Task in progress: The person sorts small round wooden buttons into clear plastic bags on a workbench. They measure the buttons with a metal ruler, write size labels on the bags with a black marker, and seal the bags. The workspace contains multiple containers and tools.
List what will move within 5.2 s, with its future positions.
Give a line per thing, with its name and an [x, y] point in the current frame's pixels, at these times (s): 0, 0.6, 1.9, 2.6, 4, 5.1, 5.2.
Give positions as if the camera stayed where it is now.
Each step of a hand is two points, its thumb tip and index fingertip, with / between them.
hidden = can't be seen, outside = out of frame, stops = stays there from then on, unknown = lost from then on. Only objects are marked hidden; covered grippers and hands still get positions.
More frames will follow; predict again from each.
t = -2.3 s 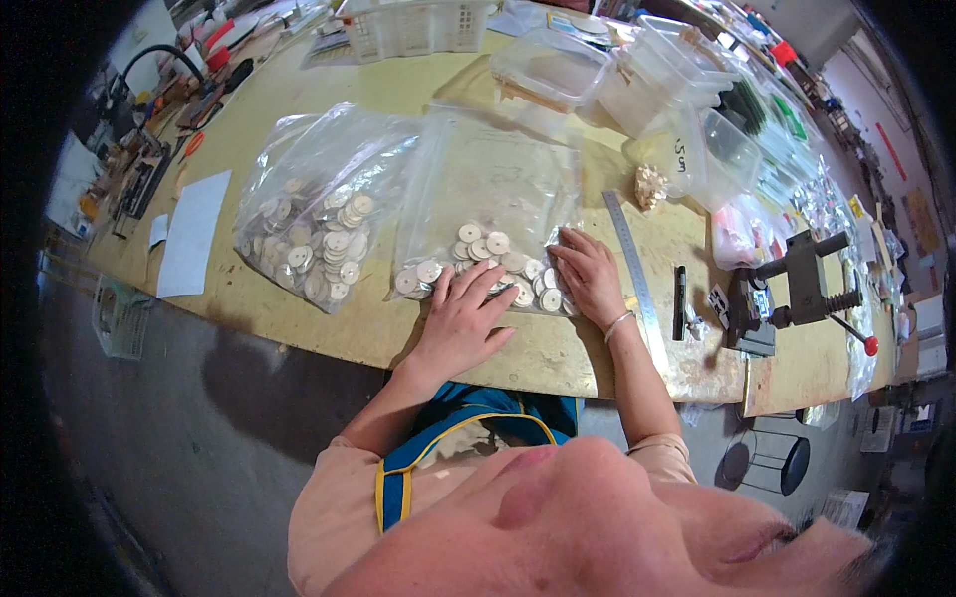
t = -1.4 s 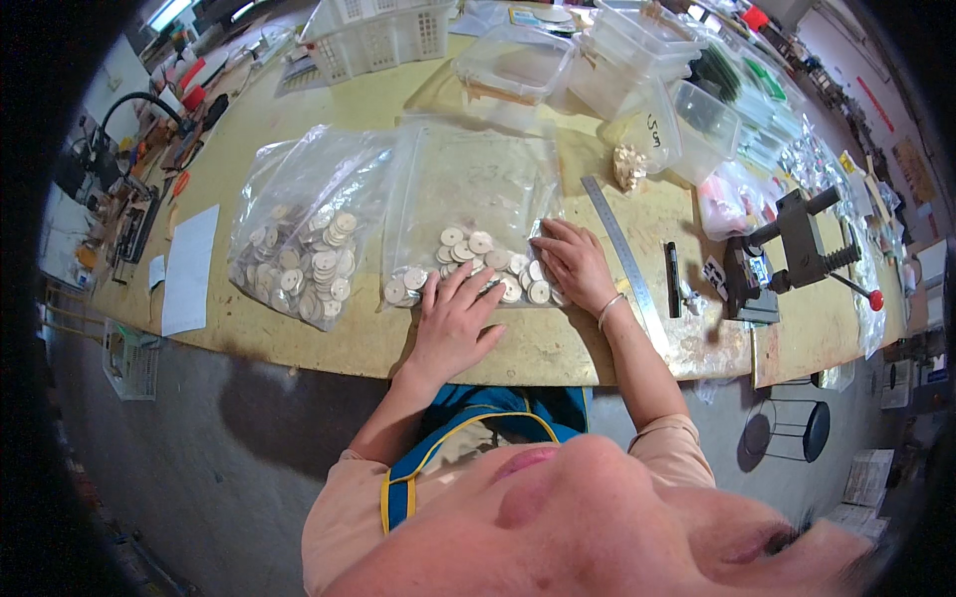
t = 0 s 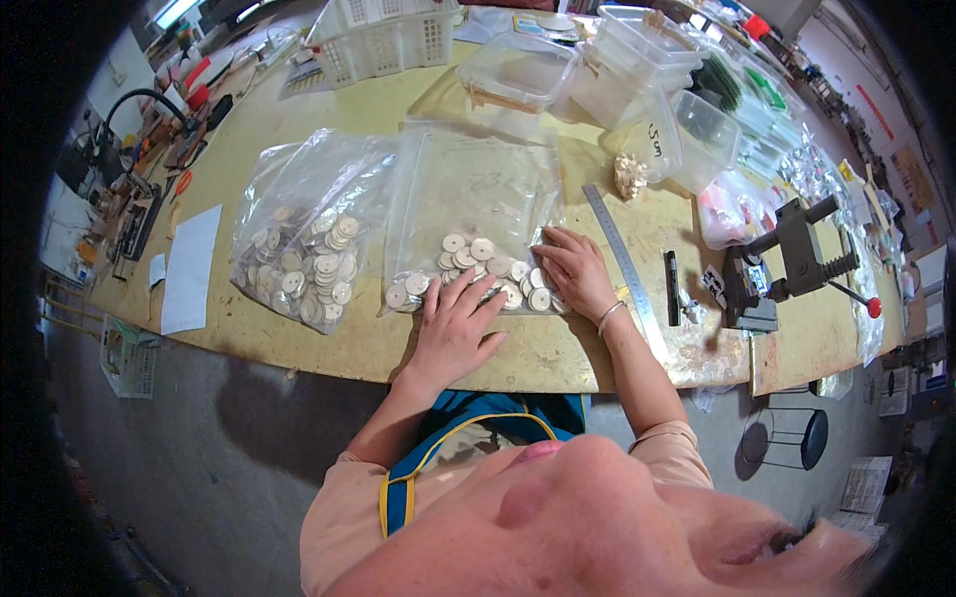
metal ruler: [630, 270] [630, 270] [648, 261] [643, 319] [638, 315] [636, 307] [637, 306]
left hand: [499, 337]/[504, 296] [500, 337]/[504, 298] [537, 317]/[546, 274] [558, 320]/[565, 279] [559, 360]/[569, 320] stops
right hand: [546, 263]/[539, 250] [548, 262]/[542, 247] [628, 239]/[630, 221] [632, 313]/[629, 288] [627, 294]/[619, 282] stops

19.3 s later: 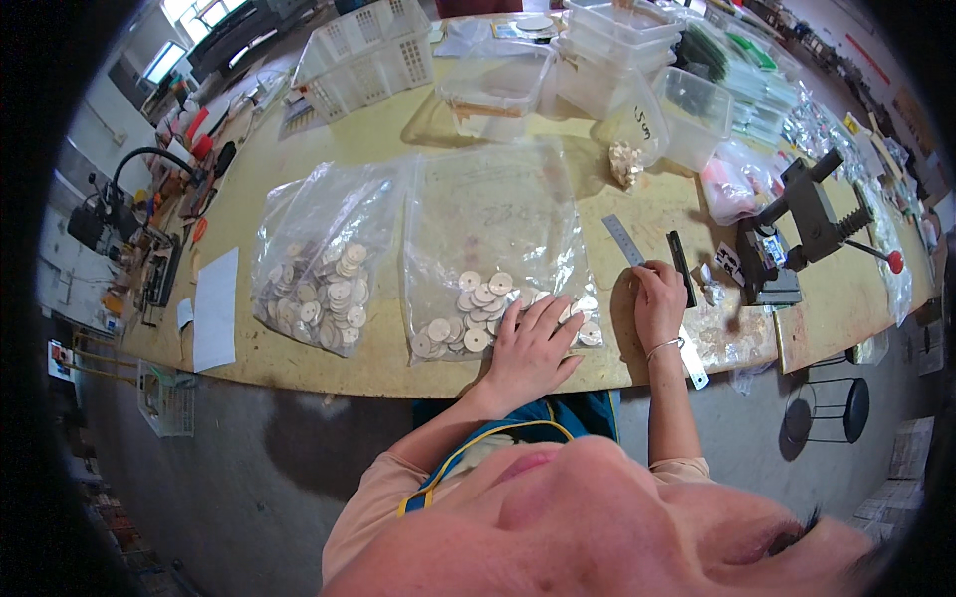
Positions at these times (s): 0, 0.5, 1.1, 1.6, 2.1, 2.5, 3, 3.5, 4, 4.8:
clear zip bag with fewer wooden buttons: [494, 245] [494, 245] [494, 245] [494, 245] [510, 258] [517, 262] stops
small crumpled white tissue: [711, 285] [711, 285] [711, 285] [701, 278] [627, 219] [540, 173] [464, 189] [456, 219] [446, 176] [451, 197]
right hand: [645, 281]/[638, 271] [645, 282]/[637, 272] [726, 289]/[722, 271] [707, 284]/[703, 271] [641, 234]/[634, 224] [549, 184]/[544, 184] [470, 195]/[467, 193] [463, 215]/[459, 212] [459, 183]/[454, 182] [460, 203]/[457, 203]

